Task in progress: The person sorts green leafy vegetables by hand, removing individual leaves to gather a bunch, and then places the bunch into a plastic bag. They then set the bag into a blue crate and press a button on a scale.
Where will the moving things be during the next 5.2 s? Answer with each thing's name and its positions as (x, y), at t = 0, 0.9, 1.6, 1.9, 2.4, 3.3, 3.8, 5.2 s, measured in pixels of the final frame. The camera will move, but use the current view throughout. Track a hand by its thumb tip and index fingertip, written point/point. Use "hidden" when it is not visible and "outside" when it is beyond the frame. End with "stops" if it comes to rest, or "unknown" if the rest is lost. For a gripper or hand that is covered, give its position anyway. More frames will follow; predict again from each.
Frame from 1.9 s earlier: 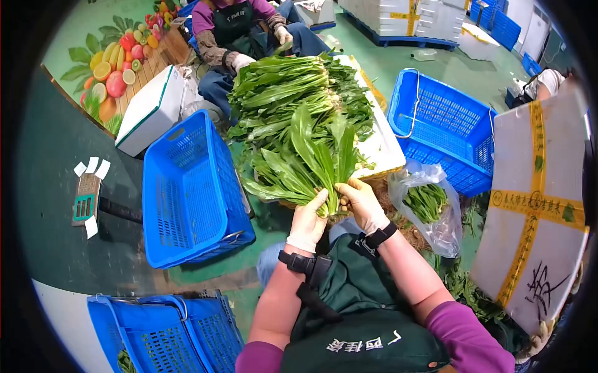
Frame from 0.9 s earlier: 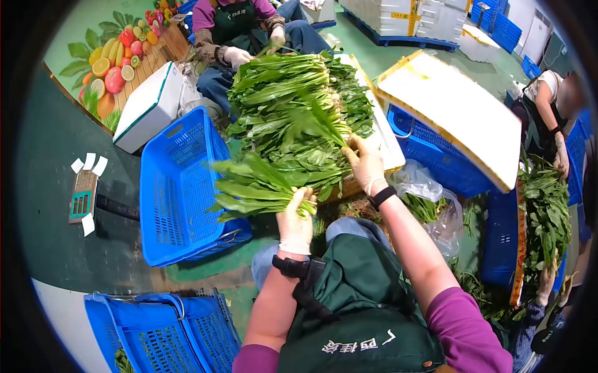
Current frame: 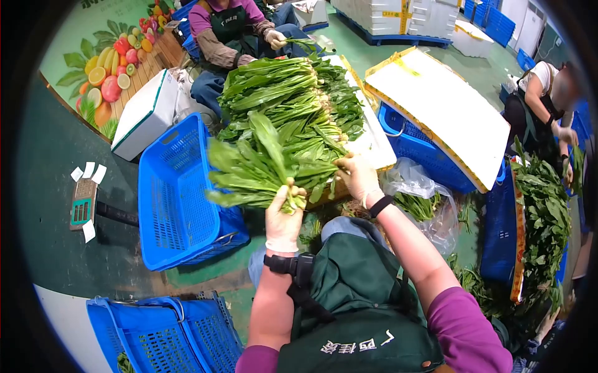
bunch of green leafy vegetables: (257, 173) (268, 179) (276, 180) (270, 178) (242, 184) (225, 192) (267, 178) (253, 184)
left hand: (281, 188)/(288, 180) (300, 192)/(300, 185) (301, 194)/(297, 185) (299, 194)/(300, 189) (282, 189)/(278, 181) (269, 189)/(267, 184) (298, 191)/(301, 186) (292, 194)/(291, 189)
right hand: (339, 173)/(336, 164) (317, 197)/(310, 195) (314, 193)/(313, 193) (305, 208)/(306, 197) (354, 151)/(353, 143) (339, 136)/(342, 130) (312, 189)/(312, 181) (328, 208)/(320, 208)

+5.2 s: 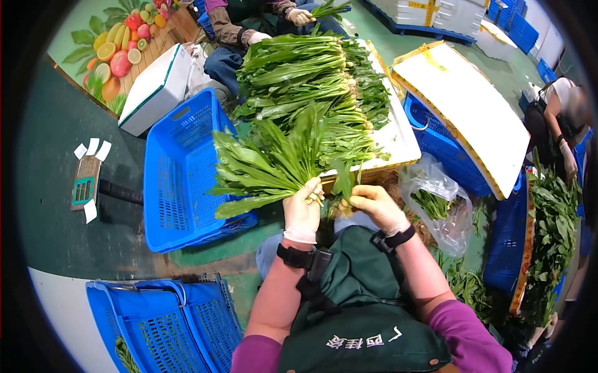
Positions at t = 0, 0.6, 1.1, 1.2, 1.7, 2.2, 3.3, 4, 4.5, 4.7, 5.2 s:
bunch of green leafy vegetables: (271, 168) (281, 161) (280, 159) (282, 153) (281, 157) (282, 159) (284, 151) (310, 151) (310, 148) (307, 150) (250, 172)
left hand: (313, 182)/(311, 177) (318, 181)/(319, 171) (321, 180)/(316, 167) (325, 179)/(317, 165) (324, 184)/(320, 171) (323, 183)/(319, 168) (321, 181)/(319, 174) (330, 187)/(331, 185) (336, 188)/(333, 186) (334, 190)/(328, 181) (292, 177)/(301, 168)
right hand: (352, 201)/(342, 200) (327, 182)/(328, 176) (328, 190)/(332, 184) (329, 188)/(331, 183) (332, 188)/(326, 179) (329, 188)/(331, 181) (355, 163)/(356, 150) (383, 129)/(383, 123) (364, 129)/(371, 109) (361, 119)/(357, 111) (375, 139)/(374, 126)

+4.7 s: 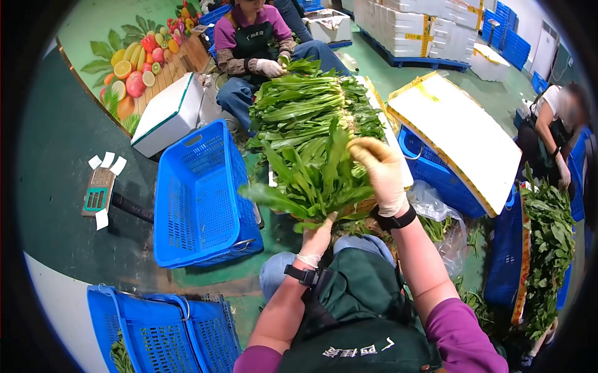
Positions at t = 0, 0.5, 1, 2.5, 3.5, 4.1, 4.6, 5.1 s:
bunch of green leafy vegetables: (310, 179) (261, 196) (249, 196) hidden (298, 189) (300, 182) stops
left hand: (333, 215)/(329, 207) (297, 202)/(305, 194) (292, 201)/(295, 194) (455, 294)/(457, 296) (324, 208)/(324, 202) (327, 206)/(332, 200) stops
right hand: (353, 151)/(350, 145) (369, 169)/(369, 158) (382, 158)/(384, 154) unknown

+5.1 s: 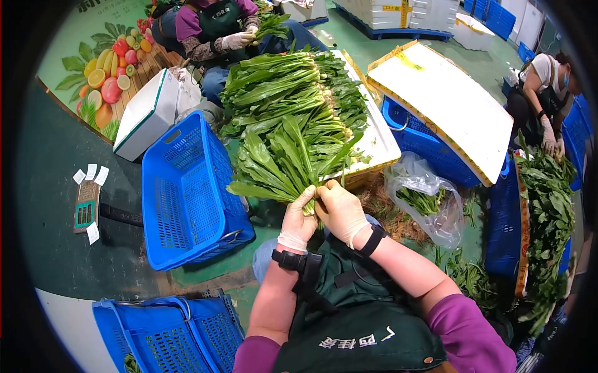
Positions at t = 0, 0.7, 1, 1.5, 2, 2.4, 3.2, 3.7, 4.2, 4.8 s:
bunch of green leafy vegetables: (282, 168) (245, 179) (238, 180) (243, 183) (277, 170) (277, 171) (275, 165) (287, 167) (286, 170) (280, 167)
left hand: (309, 189)/(312, 181) (269, 187)/(275, 175) (274, 190)/(275, 175) (288, 188)/(291, 181) (306, 191)/(306, 184) (308, 190)/(313, 184) (312, 192)/(308, 183) (313, 192)/(313, 185) (312, 191)/(318, 183) (309, 192)/(312, 183)
right hand: (318, 203)/(319, 195) (343, 177)/(343, 167) (354, 145)/(345, 137) (338, 169)/(333, 168) (316, 195)/(317, 190) (320, 190)/(320, 182) (339, 189)/(346, 175) (320, 195)/(318, 184) (323, 184)/(324, 180) (319, 195)/(317, 181)

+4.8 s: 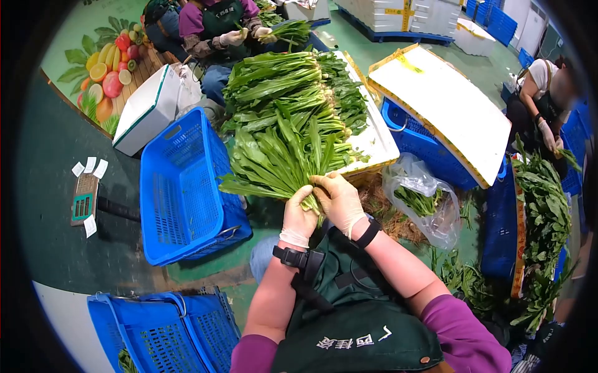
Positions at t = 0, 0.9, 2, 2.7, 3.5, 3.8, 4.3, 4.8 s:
bunch of green leafy vegetables: (280, 163) (271, 171) (271, 167) (303, 160) (324, 158) (363, 155) (513, 196) (418, 188)
clear plastic bag: (422, 200) (422, 200) (422, 200) (422, 200) (422, 200) (422, 200) (422, 200) (430, 188)
left hand: (309, 188)/(311, 179) (299, 186)/(305, 182) (308, 191)/(306, 180) (330, 196)/(323, 180) (344, 207)/(336, 195) (368, 219)/(350, 191) (424, 203)/(428, 165) (436, 160)/(434, 170)
right hand: (318, 191)/(316, 177) (320, 202)/(321, 194) (323, 184)/(329, 170) (331, 185)/(329, 178) (321, 204)/(318, 179) (351, 193)/(344, 183) (477, 218)/(478, 200) (437, 187)/(437, 184)

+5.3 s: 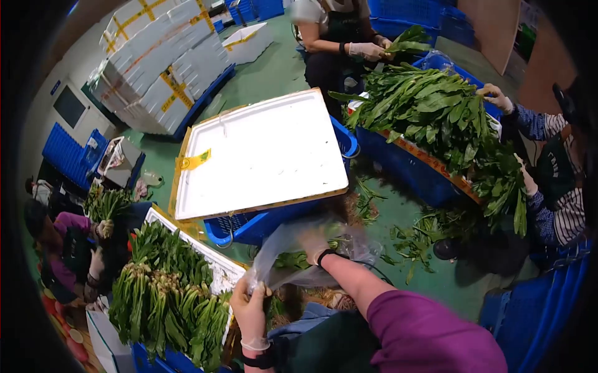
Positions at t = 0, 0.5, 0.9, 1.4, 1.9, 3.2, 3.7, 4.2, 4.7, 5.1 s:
bunch of green leafy vegetables: (299, 256) (311, 265) stops
left hand: (262, 286)/(257, 273) (229, 340)/(220, 327) (222, 355)/(214, 347) (225, 353)/(220, 349) (240, 345)/(238, 340) (241, 352)/(245, 350) unknown
right hand: (307, 254)/(296, 231) (314, 269)/(310, 250) (306, 268)/(299, 260) (246, 354)/(239, 350) (252, 347)/(234, 329) (330, 279)/(333, 236) unknown

